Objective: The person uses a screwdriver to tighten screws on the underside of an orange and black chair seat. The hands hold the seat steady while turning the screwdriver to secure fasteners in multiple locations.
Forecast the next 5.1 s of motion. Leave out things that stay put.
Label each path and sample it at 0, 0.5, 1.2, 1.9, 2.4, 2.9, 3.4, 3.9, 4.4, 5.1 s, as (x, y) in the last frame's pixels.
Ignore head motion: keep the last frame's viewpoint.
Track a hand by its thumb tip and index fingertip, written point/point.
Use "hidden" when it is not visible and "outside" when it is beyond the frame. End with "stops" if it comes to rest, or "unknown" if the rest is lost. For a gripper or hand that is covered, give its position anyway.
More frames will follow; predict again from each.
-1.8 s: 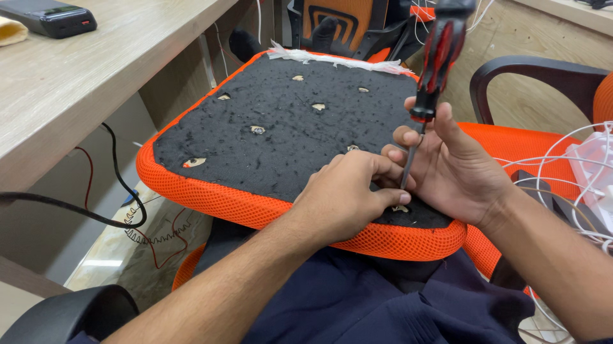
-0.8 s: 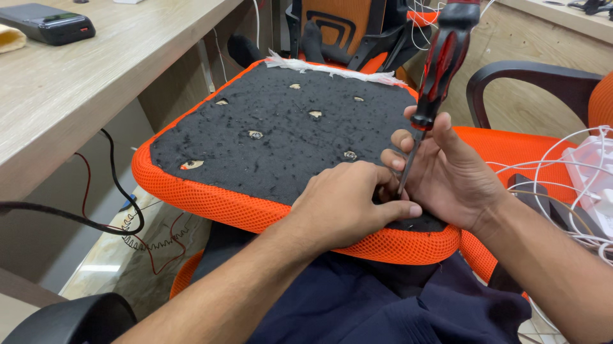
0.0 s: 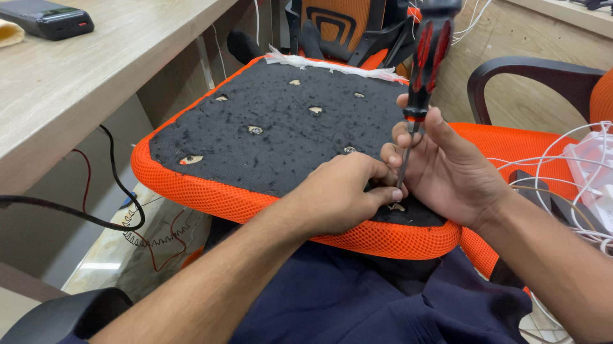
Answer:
red and black screwdriver: (419, 96) (424, 96) (419, 94) (428, 94) (437, 95) (435, 92) (432, 92) (423, 92) (435, 93) (430, 91)
right hand: (441, 112)/(401, 105) (446, 110)/(399, 110) (441, 110)/(401, 109) (450, 107)/(412, 100) (458, 107)/(416, 99) (459, 103)/(412, 103) (455, 105)/(408, 103) (444, 105)/(406, 108) (456, 111)/(418, 114) (453, 104)/(413, 106)

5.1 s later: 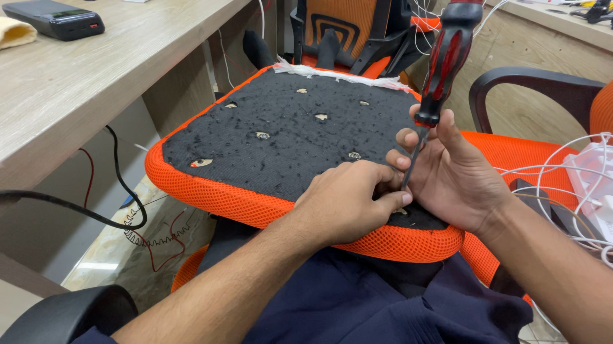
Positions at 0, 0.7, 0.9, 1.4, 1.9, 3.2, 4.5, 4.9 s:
red and black screwdriver: (433, 99) (436, 99) (441, 100) (430, 106) (420, 104) (428, 102) stops
left hand: (409, 202)/(395, 202) (406, 208)/(397, 204) (411, 211)/(390, 203) (405, 206)/(405, 197) (406, 210)/(403, 201) (403, 216)/(390, 199) (407, 216)/(386, 208) (403, 202)/(399, 199)
right hand: (455, 113)/(415, 114) (458, 107)/(421, 101) (459, 101)/(432, 100) (444, 103)/(429, 120) (431, 108)/(420, 122) (443, 105)/(423, 124) (446, 102)/(419, 128) (450, 113)/(408, 106)

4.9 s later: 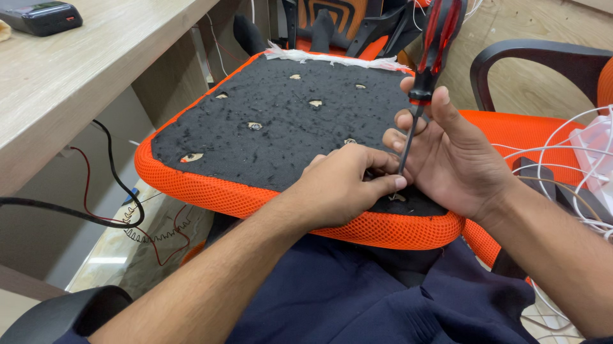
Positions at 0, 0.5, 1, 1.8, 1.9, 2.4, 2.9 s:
right hand: (450, 91)/(406, 86) (448, 91)/(406, 105) (458, 93)/(423, 101) (451, 92)/(411, 92) (450, 91)/(411, 89) (453, 91)/(420, 107) (446, 87)/(413, 105)

